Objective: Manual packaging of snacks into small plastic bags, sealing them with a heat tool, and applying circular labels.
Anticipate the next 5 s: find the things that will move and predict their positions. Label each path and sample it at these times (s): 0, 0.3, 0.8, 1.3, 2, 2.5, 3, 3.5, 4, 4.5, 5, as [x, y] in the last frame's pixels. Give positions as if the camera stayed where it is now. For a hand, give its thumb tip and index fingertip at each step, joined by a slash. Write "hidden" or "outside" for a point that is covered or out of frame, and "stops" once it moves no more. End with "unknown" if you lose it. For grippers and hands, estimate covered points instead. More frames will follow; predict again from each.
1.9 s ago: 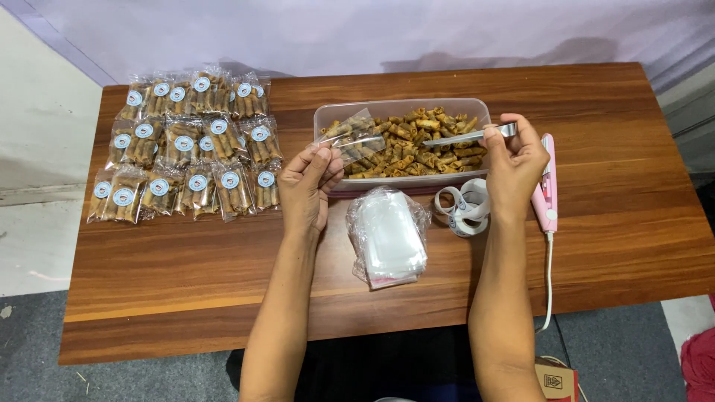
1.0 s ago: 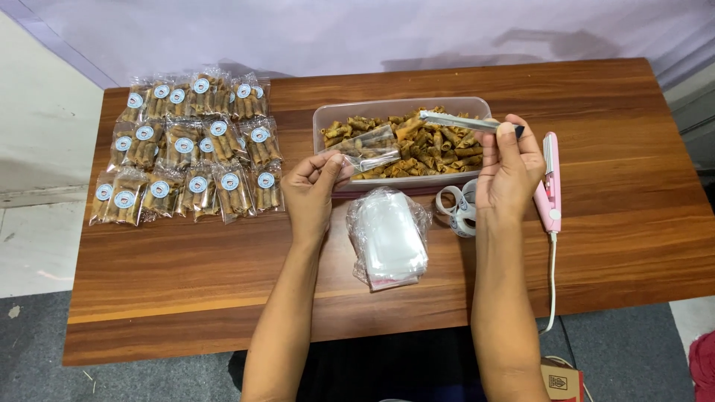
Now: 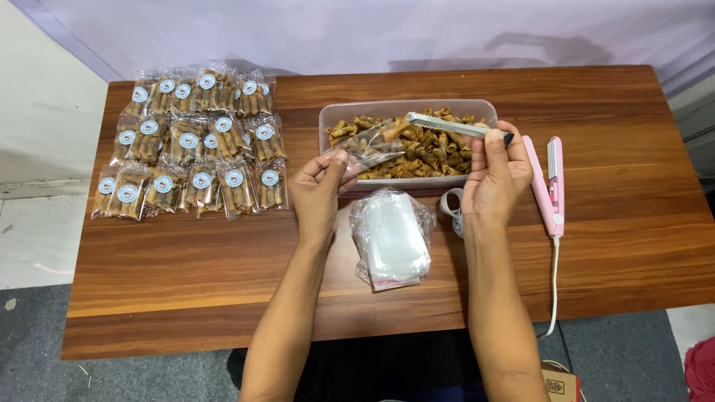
metal tongs: [459, 127] [442, 134] [428, 144] [423, 151] [472, 134] [521, 127] [509, 133] [525, 139] [525, 141] [516, 142] [505, 143]
fried snack roll: [395, 131] [376, 140] [362, 148] [363, 154] [355, 159] [351, 152] stops
right hand: [496, 132]/[502, 126] [478, 136]/[486, 129] [465, 138]/[472, 127] [457, 142]/[463, 128] [510, 131]/[518, 120] [543, 128]/[562, 120] [530, 127]/[538, 117] [552, 131]/[561, 123] [549, 133]/[558, 123] [541, 132]/[547, 125] [535, 132]/[544, 125]

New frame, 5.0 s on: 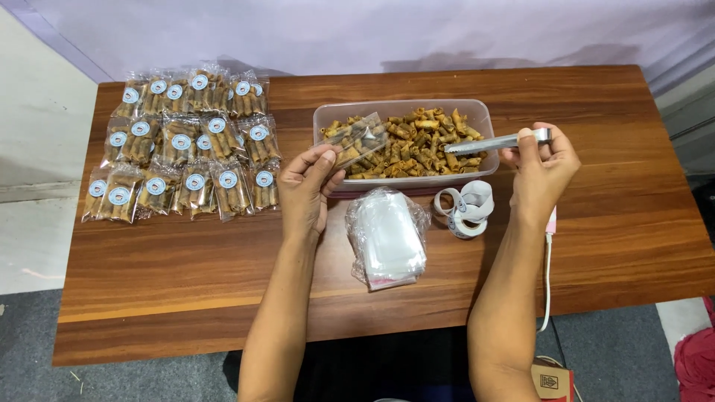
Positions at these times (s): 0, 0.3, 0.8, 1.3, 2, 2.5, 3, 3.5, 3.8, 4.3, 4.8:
metal tongs: [498, 142] [505, 139] [512, 142] [508, 140] [525, 150] [517, 141] [500, 140] [484, 130] [463, 129] [445, 132] [453, 135]
small clear plastic bag: [355, 141] [356, 141] [357, 142] [357, 143] [357, 142] [357, 142] [358, 144] [365, 148] [371, 150] [370, 149] [367, 146]
fried snack roll: hidden hidden hidden hidden hidden hidden [451, 154] [425, 125] [412, 133] [401, 137] [366, 155]
left hand: [330, 153]/[327, 145] [331, 154]/[327, 146] [334, 157]/[333, 148] [334, 156]/[333, 147] [335, 157]/[334, 147] [334, 158]/[333, 147] [334, 155]/[330, 147] [344, 157]/[339, 148] stops
right hand: [527, 131]/[537, 124] [535, 131]/[547, 125] [542, 131]/[548, 131] [539, 129]/[543, 129] [549, 136]/[555, 128] [549, 131]/[553, 126] [527, 130]/[538, 121] [521, 128]/[528, 125] [497, 132]/[501, 128] [482, 134]/[486, 131] [484, 130]/[492, 127]

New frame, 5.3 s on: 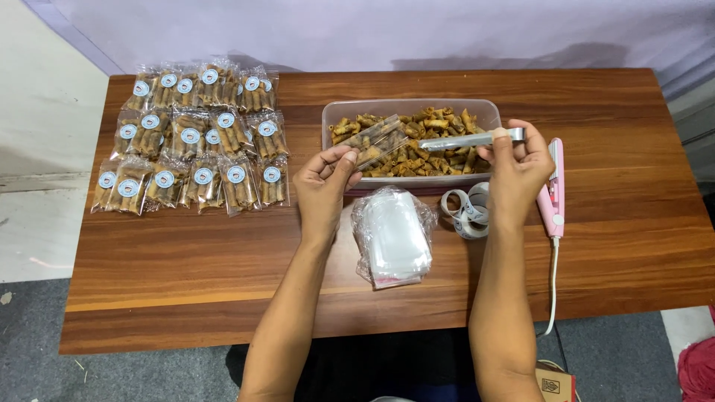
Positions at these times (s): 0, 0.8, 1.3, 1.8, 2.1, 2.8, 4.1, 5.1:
metal tongs: [473, 140] [479, 138] [482, 134] [481, 138] [494, 136] [477, 140] [443, 149] [520, 144]
small clear plastic bag: [374, 143] [376, 143] [376, 142] [377, 143] [376, 143] [386, 153] [398, 165] [394, 158]
fried snack roll: hidden hidden hidden [430, 140] [433, 138] [415, 152] [381, 165] hidden
left hand: [353, 154]/[348, 146] [355, 155]/[349, 146] [354, 155]/[348, 147] [355, 155]/[349, 147] [354, 155]/[349, 146] [361, 160]/[355, 148] [380, 169]/[374, 154] [371, 167]/[369, 152]
right hand: [502, 133]/[512, 123] [505, 129]/[518, 116] [504, 129]/[521, 111] [500, 130]/[516, 115] [522, 129]/[537, 117] [511, 131]/[514, 120] [475, 137]/[481, 123] [549, 133]/[558, 128]

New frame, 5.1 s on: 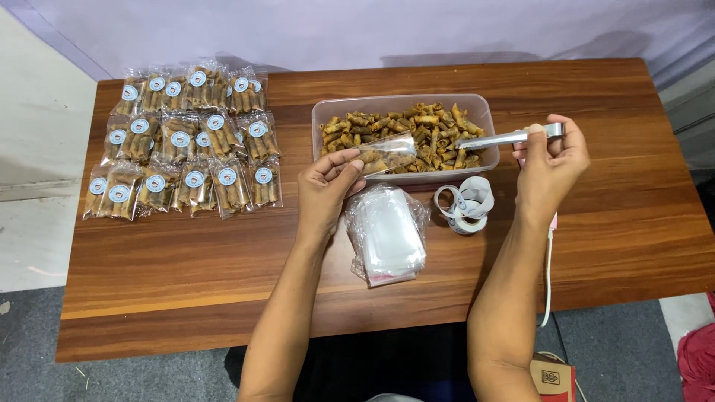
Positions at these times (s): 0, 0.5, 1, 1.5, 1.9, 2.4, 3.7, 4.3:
metal tongs: [509, 137] [513, 130] [479, 123] [456, 128] [453, 132] [460, 134] [462, 134] [455, 138]
small clear plastic bag: [383, 155] [383, 155] [382, 151] [378, 147] [368, 141] [373, 147] [376, 149] [375, 153]
fried snack roll: [460, 155] [452, 143] [422, 129] [403, 137] [383, 138] [382, 145] [372, 158] [370, 163]
left hand: [361, 166]/[358, 150] [361, 165]/[359, 151] [360, 161]/[354, 148] [355, 158]/[348, 147] [344, 155]/[339, 144] [348, 157]/[342, 145] [352, 159]/[346, 146] [350, 160]/[347, 149]
right hand: [537, 126]/[546, 120] [548, 123]/[555, 122] [517, 127]/[525, 123] [494, 130]/[500, 126] [488, 129]/[496, 124] [497, 128]/[502, 122] [500, 127]/[505, 121] [491, 128]/[497, 118]

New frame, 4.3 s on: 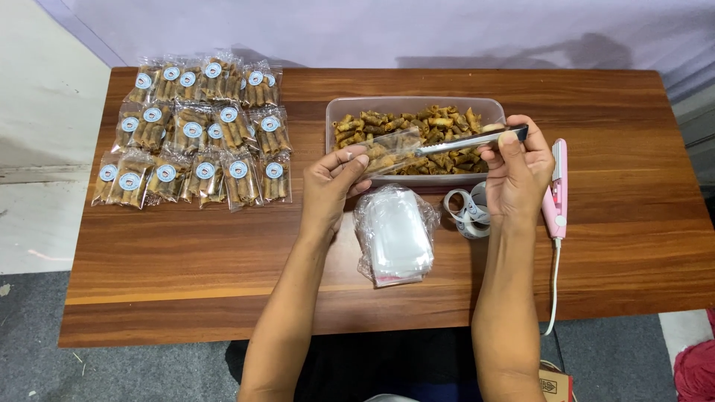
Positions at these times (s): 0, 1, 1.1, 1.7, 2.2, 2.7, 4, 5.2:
metal tongs: [471, 141] [463, 136] [461, 136] [441, 141] [442, 142] [442, 143] [442, 146] [523, 132]
small clear plastic bag: [390, 152] [392, 152] [392, 152] [390, 151] [390, 154] [391, 157] [392, 160] [369, 147]
left hand: [366, 158]/[362, 147] [369, 160]/[365, 150] [368, 160]/[364, 150] [368, 160]/[362, 147] [369, 161]/[364, 150] [374, 164]/[368, 149] [373, 165]/[368, 151] [349, 155]/[349, 144]
right hand: [509, 133]/[515, 123] [501, 134]/[503, 129] [500, 134]/[500, 129] [478, 139]/[481, 132] [479, 140]/[483, 133] [479, 141]/[484, 134] [478, 141]/[486, 132] [557, 129]/[567, 126]

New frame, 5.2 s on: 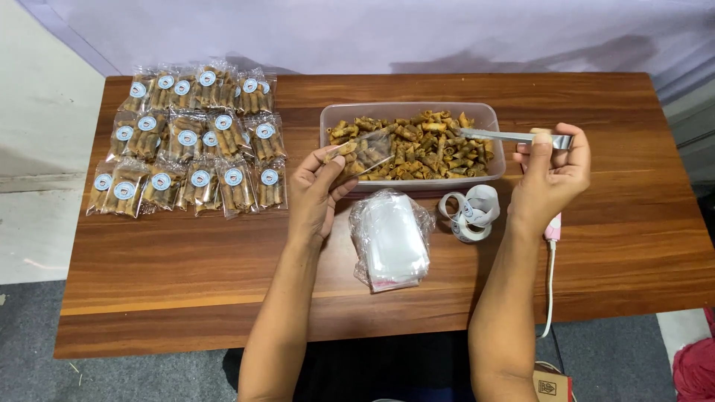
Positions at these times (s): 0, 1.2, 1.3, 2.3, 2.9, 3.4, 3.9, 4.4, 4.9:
metal tongs: [514, 136] [491, 138] [494, 138] [451, 155] [416, 155] [424, 155] [407, 159] [424, 151] [464, 137]
right hand: [548, 133]/[557, 130] [511, 134]/[522, 124] [519, 133]/[533, 125] [480, 141]/[488, 132] [435, 147]/[444, 136] [441, 145]/[451, 133] [417, 158]/[424, 141] [439, 146]/[444, 134] [500, 134]/[504, 129]

